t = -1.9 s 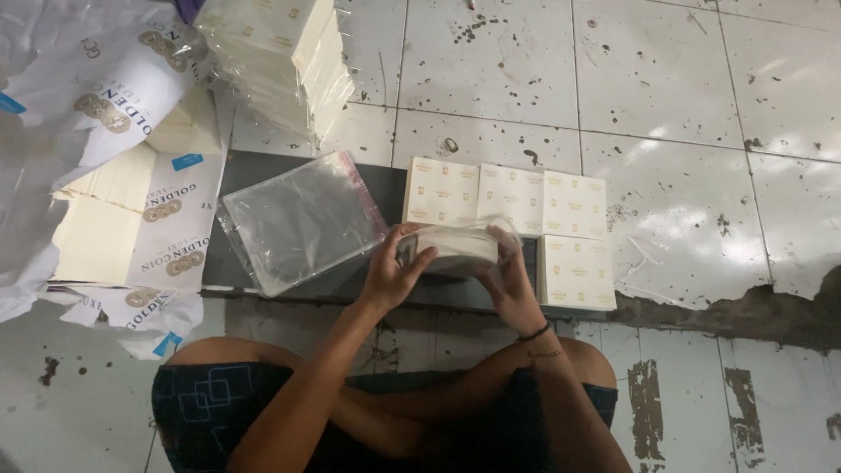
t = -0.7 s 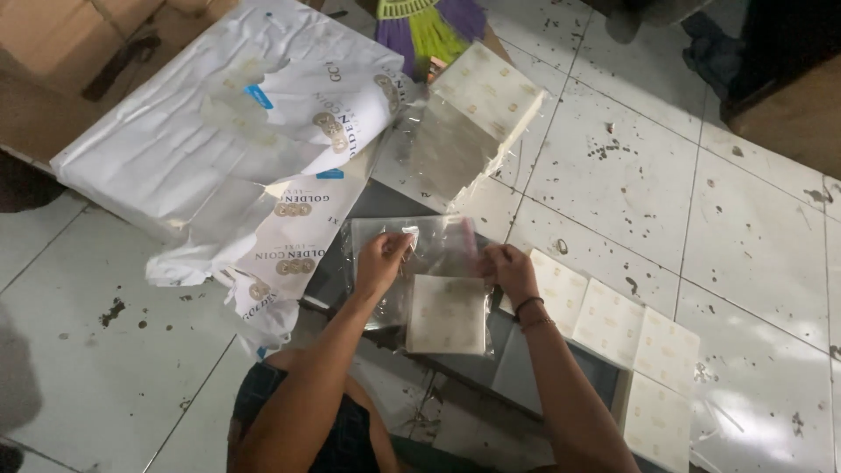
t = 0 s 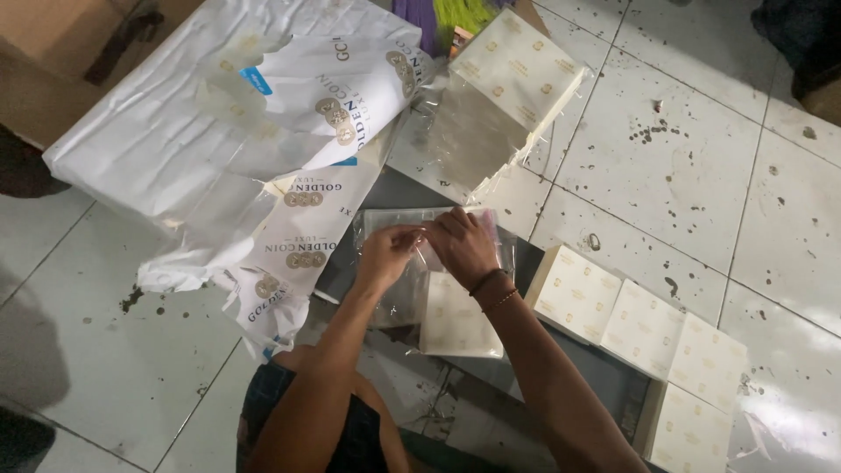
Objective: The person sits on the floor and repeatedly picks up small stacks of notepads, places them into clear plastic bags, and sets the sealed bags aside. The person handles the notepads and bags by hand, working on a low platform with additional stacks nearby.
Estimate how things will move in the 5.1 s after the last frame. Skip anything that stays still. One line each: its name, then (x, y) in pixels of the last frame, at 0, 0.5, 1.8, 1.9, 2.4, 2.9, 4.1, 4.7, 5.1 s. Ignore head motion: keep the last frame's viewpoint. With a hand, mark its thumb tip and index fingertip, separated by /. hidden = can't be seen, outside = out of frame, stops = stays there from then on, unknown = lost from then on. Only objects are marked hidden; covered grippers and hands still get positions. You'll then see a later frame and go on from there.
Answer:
left hand: (419, 232)/(421, 227) (419, 236)/(421, 234) (414, 255)/(410, 253) (420, 254)/(416, 250) (424, 256)/(414, 257) (417, 245)/(426, 264) (412, 294)/(403, 289) (445, 317)/(423, 308) (454, 316)/(438, 318)
right hand: (427, 232)/(430, 231) (455, 215)/(455, 212) (515, 267)/(515, 267) (514, 260)/(515, 258) (519, 267)/(520, 265) (536, 244)/(514, 277) (512, 313)/(507, 306) (503, 311)/(501, 316) (499, 329)/(508, 331)

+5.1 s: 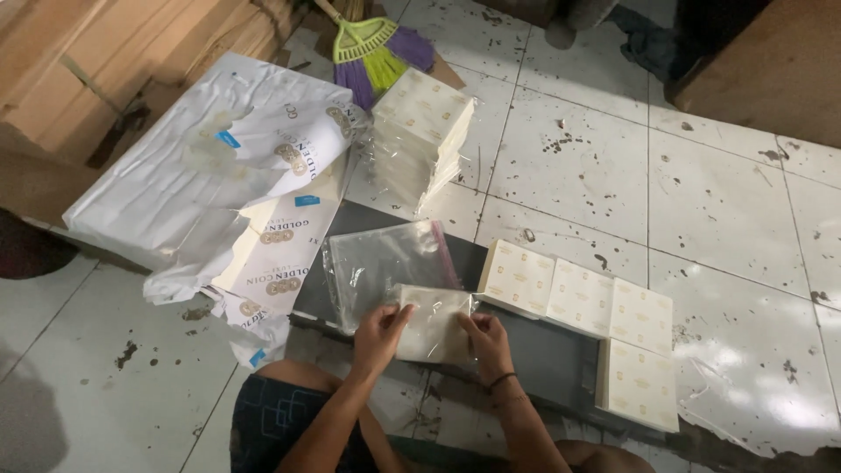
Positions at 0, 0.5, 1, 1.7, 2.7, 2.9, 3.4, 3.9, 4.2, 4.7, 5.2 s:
bagged stack of cream notepads: (434, 325) (505, 342) (511, 336) (494, 355) (435, 53) (432, 98) stops
left hand: (416, 311)/(405, 319) (486, 354)/(482, 324) (488, 344)/(486, 317) (479, 333)/(472, 333) (403, 55)/(405, 69) (408, 91)/(406, 115) (401, 227)/(386, 212) (425, 319)/(411, 280) stops
right hand: (456, 316)/(468, 320) (541, 362)/(550, 338) (538, 358)/(548, 336) (529, 342)/(524, 348) (516, 420)/(504, 417) (519, 415)/(506, 413) (504, 387)/(490, 386) (452, 284)/(457, 278) (441, 277)/(436, 280) (450, 268)/(456, 273) (455, 263)/(456, 263)

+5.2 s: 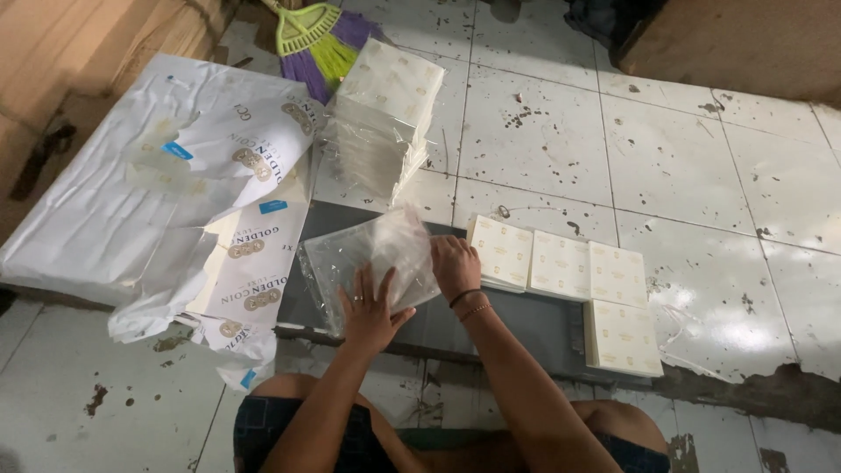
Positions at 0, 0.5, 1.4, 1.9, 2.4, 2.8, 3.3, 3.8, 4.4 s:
clear plastic bag: (381, 256) (458, 243) (543, 311) (481, 315) (488, 323) (494, 329) (504, 311) (461, 317) (463, 319)
left hand: (415, 310)/(391, 269) (439, 319)/(414, 266) (524, 298)/(503, 299) (398, 239)/(374, 243) (523, 293)/(517, 273) (527, 292)/(508, 290) (516, 286)/(511, 287) (504, 305)/(497, 301) (612, 328)/(580, 332)
right hand: (434, 247)/(434, 246) (515, 232)/(513, 242) (578, 298)/(601, 260) (559, 270)/(552, 271) (528, 292)/(526, 291) (522, 302)/(523, 304) (546, 305)/(545, 303) (648, 337)/(652, 348) (633, 337)/(643, 371)

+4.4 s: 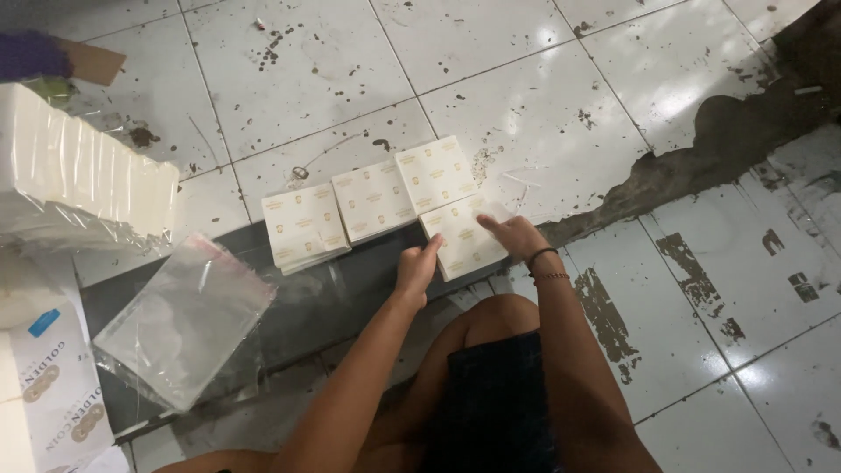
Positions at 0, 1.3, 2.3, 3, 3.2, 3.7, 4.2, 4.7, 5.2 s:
stack of cream notepads: (464, 236) (468, 237) (427, 242) (424, 247) (425, 242) (423, 244) (423, 246) (421, 248) (401, 272)
left hand: (441, 238)/(430, 250) (455, 239)/(420, 241) (434, 257)/(402, 232) (425, 253)/(398, 245) (426, 263)/(391, 228) (424, 258)/(397, 241) (419, 264)/(394, 242) (415, 267)/(393, 248) (382, 291)/(375, 260)
right hand: (480, 225)/(505, 251) (475, 230)/(489, 231) (437, 254)/(443, 223) (440, 257)/(440, 228) (438, 257)/(443, 226) (434, 257)/(439, 223) (429, 259)/(441, 227) (432, 260)/(440, 215) (433, 269)/(443, 238)

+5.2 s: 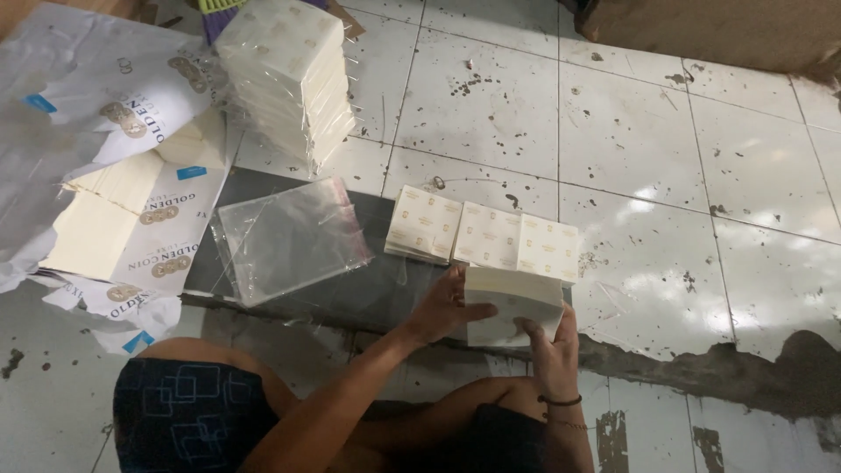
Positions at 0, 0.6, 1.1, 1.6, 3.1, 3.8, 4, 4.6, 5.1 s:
clear plastic bag: (355, 279) (355, 279) (355, 279) (347, 286) (363, 290) (362, 270) (375, 277) (395, 262) (440, 217)
stack of cream notepads: (513, 305) (510, 291) (506, 294) (484, 306) (453, 324) (440, 326) (441, 328) (448, 322) (466, 296)
left hand: (496, 310)/(498, 283) (482, 286)/(473, 267) (436, 288)/(425, 275) (404, 283)/(393, 279) (412, 315)/(409, 314) (421, 300)/(418, 297) (411, 292)/(409, 289) (433, 320)/(431, 318) (455, 315)/(409, 271)
right hand: (528, 320)/(545, 300) (530, 316)/(523, 283) (501, 305)/(507, 295) (486, 318)/(491, 303) (452, 328)/(452, 323) (435, 334)/(439, 319) (442, 340)/(443, 324) (441, 328)/(443, 315) (465, 312)/(458, 294)

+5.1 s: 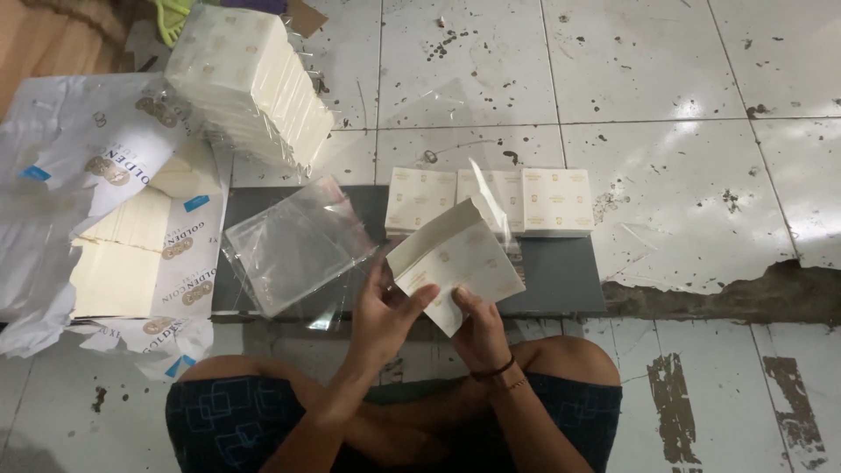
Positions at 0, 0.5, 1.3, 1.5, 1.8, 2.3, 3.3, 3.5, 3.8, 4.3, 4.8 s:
clear plastic bag: (414, 191) (428, 207) (446, 251) (456, 259) (474, 266) (469, 239) (506, 253) (499, 248) (504, 243) (501, 245) (508, 243)
stack of cream notepads: (455, 265) (454, 266) (449, 272) (454, 273) (464, 270) (441, 261) (503, 260) (494, 258) (497, 251) stops
left hand: (439, 287)/(392, 252) (438, 284)/(412, 278) (437, 292)/(418, 266) (432, 308)/(422, 274) (455, 285)/(419, 219) (427, 241)/(418, 249) (491, 286)/(478, 241) (496, 278)/(476, 239) (491, 265)/(472, 232) (495, 275)/(479, 226) (486, 268)/(479, 235)
right hand: (460, 281)/(450, 265) (462, 315)/(460, 277) (468, 327)/(462, 313) (475, 326)/(467, 311) (499, 307)/(480, 289) (576, 272)/(604, 242) (512, 283)/(528, 239) (504, 285)/(527, 230) (520, 269)/(531, 230) (558, 237)/(547, 228) (529, 267)/(533, 245)

